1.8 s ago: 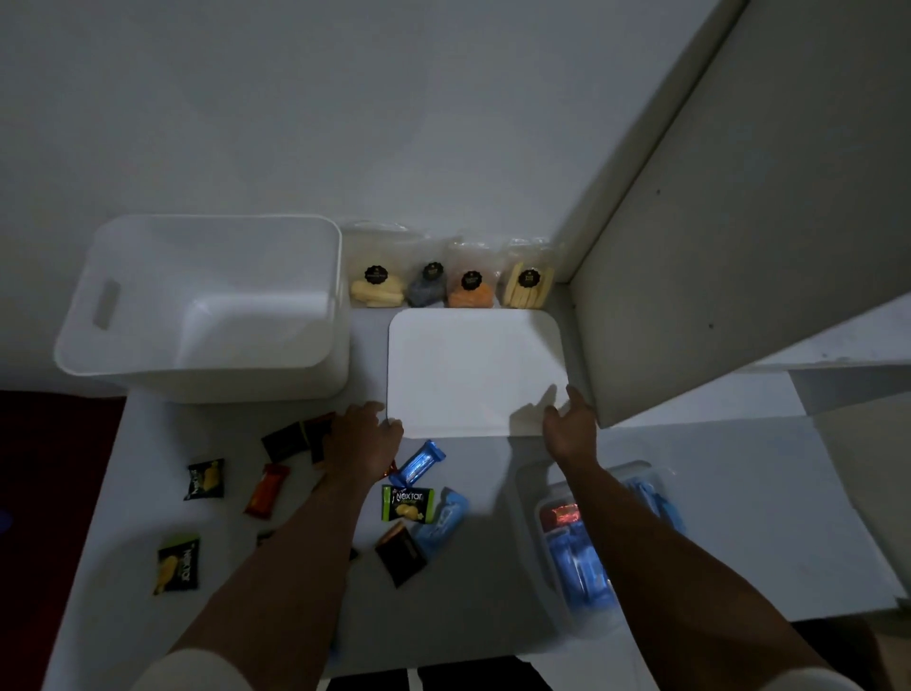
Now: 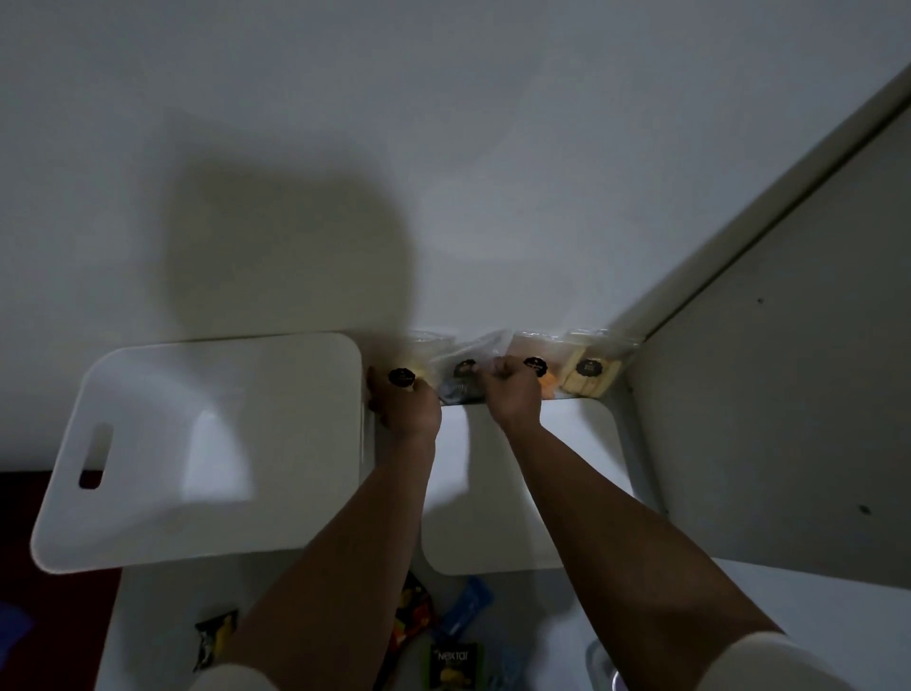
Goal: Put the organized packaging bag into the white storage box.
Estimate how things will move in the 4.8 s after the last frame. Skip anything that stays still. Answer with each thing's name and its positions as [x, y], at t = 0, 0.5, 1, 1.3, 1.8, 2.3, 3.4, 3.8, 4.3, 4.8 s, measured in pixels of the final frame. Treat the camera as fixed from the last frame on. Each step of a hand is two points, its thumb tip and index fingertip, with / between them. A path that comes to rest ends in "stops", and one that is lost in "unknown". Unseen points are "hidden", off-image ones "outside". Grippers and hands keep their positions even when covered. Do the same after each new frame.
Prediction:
clear bag of pale yellow snacks: [407, 370] [419, 370] [461, 376] [450, 398] [175, 421] [220, 420] [202, 418] stops
clear bag of dark snacks: [464, 375] [493, 376] [510, 386] [519, 385] [252, 407] [261, 421] [281, 415] stops
left hand: [411, 384]/[375, 373] [410, 370]/[376, 369] [429, 373]/[433, 372] [400, 379]/[410, 377] [95, 425]/[122, 407] [172, 416]/[193, 415] [409, 415]/[416, 388] [526, 392]/[487, 361] [549, 378]/[517, 360] [570, 380]/[524, 353]
right hand: [475, 370]/[488, 378] [517, 379]/[522, 380] [533, 382]/[543, 387] [541, 360]/[560, 355] [290, 358]/[278, 356] [291, 398]/[283, 399] [512, 422]/[510, 406] [629, 406]/[639, 393] [580, 371]/[609, 361] [572, 369]/[582, 348]

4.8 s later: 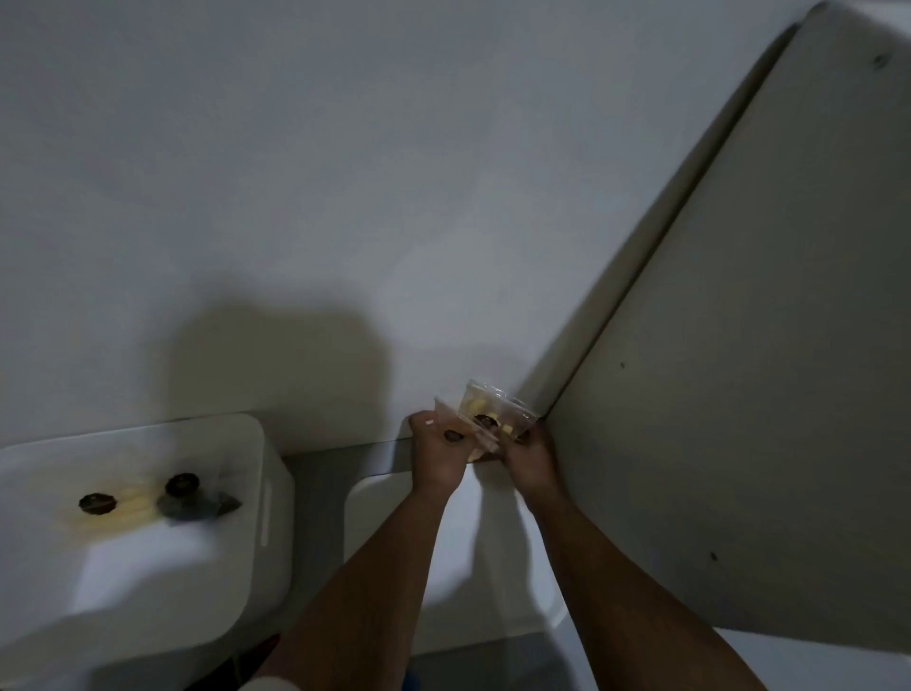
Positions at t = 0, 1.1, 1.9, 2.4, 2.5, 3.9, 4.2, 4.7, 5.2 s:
clear bag of orange snacks: [457, 430] [134, 513] [212, 512] [209, 528] [205, 534] [193, 537] stops
clear bag of yellow stick snacks: [492, 419] [181, 464] [243, 468] [261, 474] [260, 475] [258, 491] stops
left hand: [483, 443]/[440, 420] [30, 523]/[44, 516] [170, 500]/[166, 502] [150, 530]/[132, 510] [151, 547]/[141, 518] outside outside outside outside
right hand: [486, 433]/[496, 412] [188, 465]/[188, 468] [201, 483]/[244, 482] [200, 507]/[235, 500] [210, 512]/[224, 506] outside outside outside outside

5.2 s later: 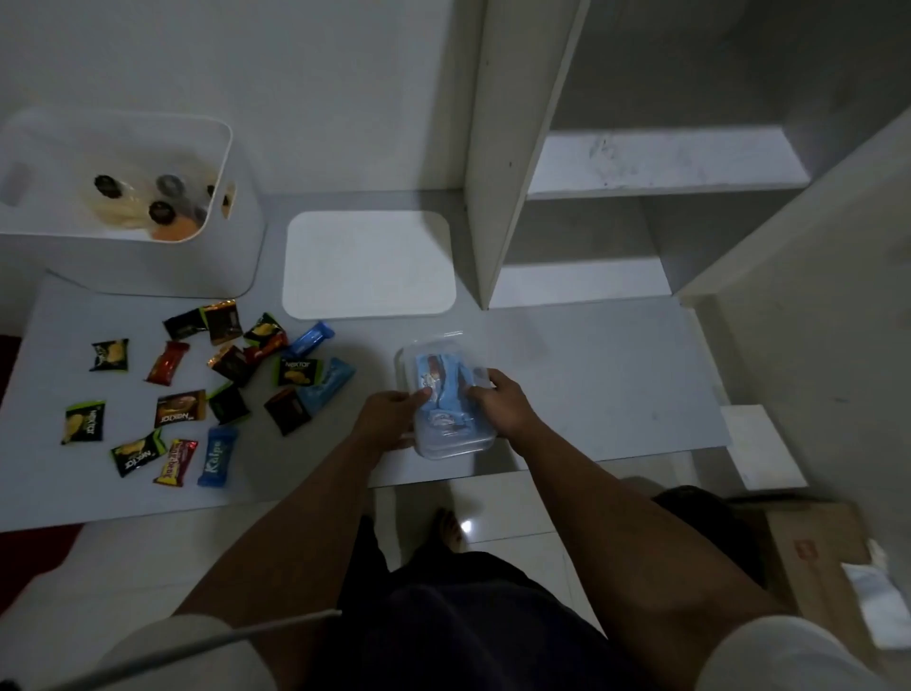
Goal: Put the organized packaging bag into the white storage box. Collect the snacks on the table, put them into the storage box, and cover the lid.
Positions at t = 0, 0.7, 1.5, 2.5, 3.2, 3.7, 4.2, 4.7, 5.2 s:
clear tub of light blue packets: [446, 393] [245, 176] [148, 197] [146, 203] [151, 213] stops
clear tub of blue and red packets: [450, 420] [292, 228] [202, 234] [204, 242] hidden hidden hidden hidden hidden
handful of black, brown and yellow-red snack packets: [149, 439] [149, 439] [149, 439] [149, 439] [149, 439] [149, 439] [179, 428] [185, 417] [183, 432]
handful of blue and green-black snack packets: [312, 380] [312, 380] [312, 380] [312, 380] [312, 380] [312, 380] [250, 413] [256, 405] [263, 408]
left hand: [431, 390]/[425, 408] [203, 167]/[217, 201] [124, 165]/[117, 184] [125, 179]/[123, 192] [101, 340]/[85, 305] [149, 482]/[110, 405] [178, 440]/[175, 395] [173, 437]/[181, 393] [177, 439]/[175, 398]
right hand: [468, 392]/[472, 379] [254, 161]/[298, 124] [118, 173]/[173, 188] [146, 197]/[169, 196] [280, 331]/[292, 329] [203, 448]/[275, 365] [185, 439]/[211, 389] [202, 421]/[211, 391] [211, 412]/[229, 395]

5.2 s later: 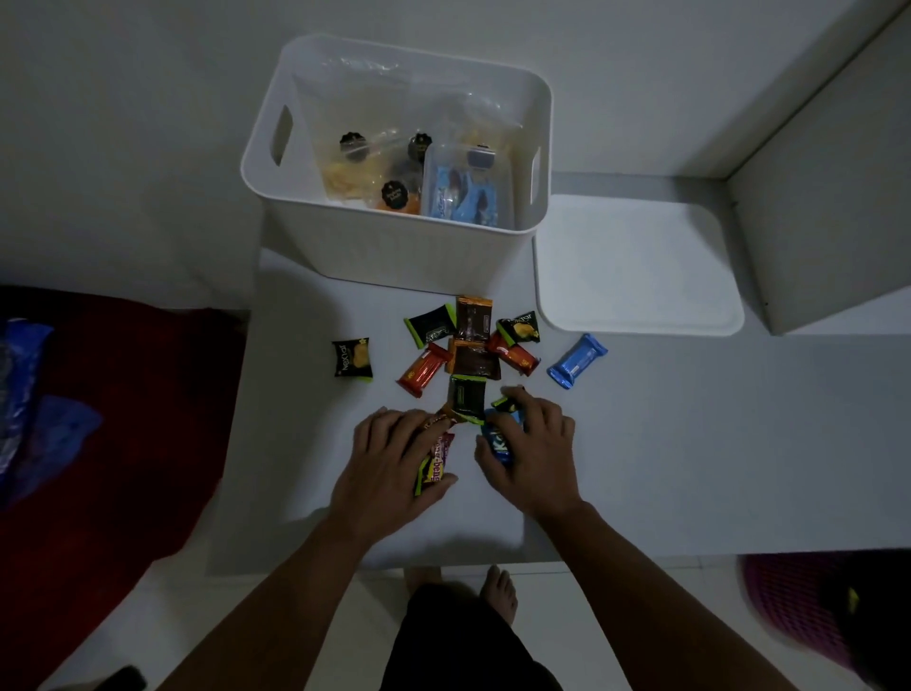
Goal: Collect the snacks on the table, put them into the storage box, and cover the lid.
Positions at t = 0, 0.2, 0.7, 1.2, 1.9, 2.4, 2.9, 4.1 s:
handful of black, brown and yellow-red snack packets: [431, 459] [429, 455] [431, 446] [430, 373] [350, 179] [349, 197] [349, 214] [349, 214]
handful of blue and green-black snack packets: [500, 432] [496, 432] [498, 430] [577, 354] [399, 155] [409, 210] stops
handful of red and black snack packets: [426, 368] [426, 368] [426, 368] [426, 368] [426, 368] [426, 368] [426, 368] [456, 363]
left hand: [451, 476]/[438, 422] [444, 469]/[438, 431] [436, 460]/[438, 428] [444, 411]/[439, 363] [365, 93]/[326, 114] [349, 79]/[360, 94] [421, 413]/[388, 329] [460, 379]/[456, 350]
right hand: [482, 442]/[494, 421] [476, 445]/[486, 425] [478, 445]/[483, 422] [555, 375]/[567, 359] [367, 134]/[387, 120] [519, 79]/[515, 65] [524, 376]/[572, 342] [497, 374]/[507, 362]

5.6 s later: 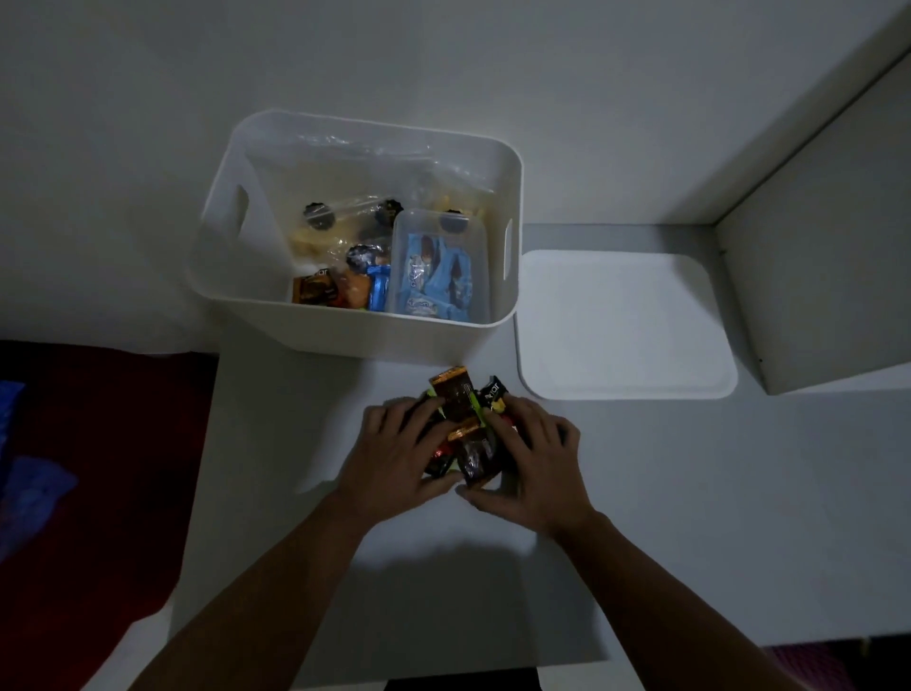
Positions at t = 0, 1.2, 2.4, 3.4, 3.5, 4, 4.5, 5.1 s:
white storage box lid: [623, 323] [623, 323] [623, 323] [623, 323] [627, 322] [641, 334] [758, 260] [461, 148]
handful of red and black snack packets: [440, 435] [450, 396] [314, 256] [313, 272] [313, 272] [313, 272] [313, 272] hidden
handful of black-green, brown and blue snack packets: [490, 430] [561, 395] hidden [360, 270] [360, 270] [360, 270] [360, 270] hidden
left hand: [458, 474]/[446, 425] [462, 435]/[444, 407] [393, 194]/[372, 220] [584, 337]/[530, 314] [581, 336]/[529, 316] [573, 328]/[527, 317] [642, 266]/[592, 244] [243, 119]/[263, 89]
right hand: [465, 485]/[491, 408] [540, 422]/[558, 413] [479, 202]/[454, 184] [709, 336]/[737, 333] [708, 339]/[733, 333] [743, 340]/[733, 350] outside/[877, 340] [651, 205]/[623, 206]

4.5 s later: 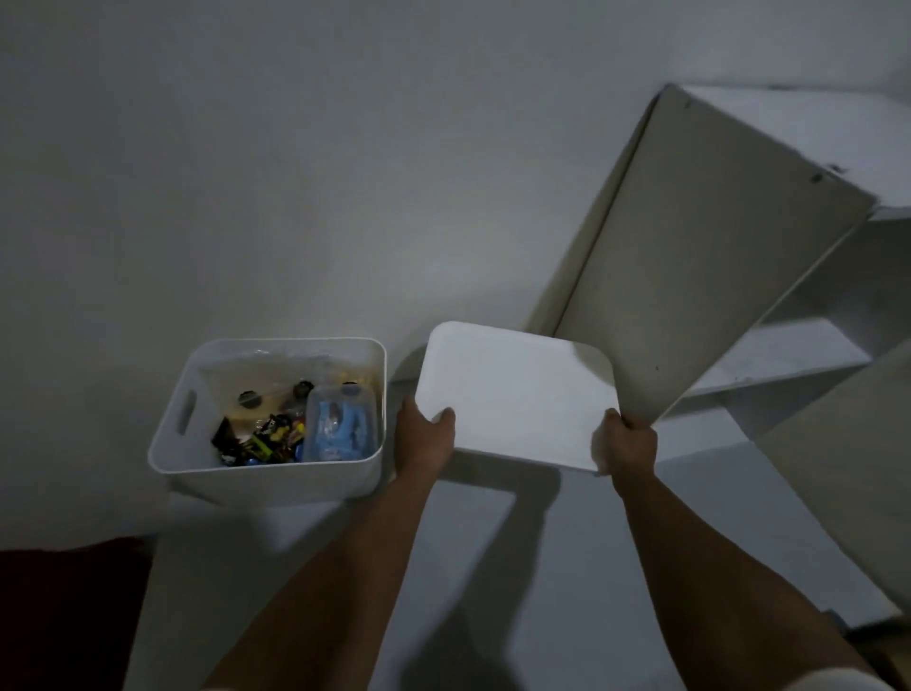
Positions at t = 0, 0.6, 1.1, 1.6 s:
white storage box lid: [518, 395] [325, 366] [273, 394] [280, 402]
left hand: [448, 409]/[425, 399] [204, 377]/[215, 356] [169, 416]/[173, 395] [160, 424]/[173, 410]
right hand: [610, 417]/[602, 430] [439, 378]/[427, 379] [375, 394]/[371, 390] [380, 403]/[373, 406]

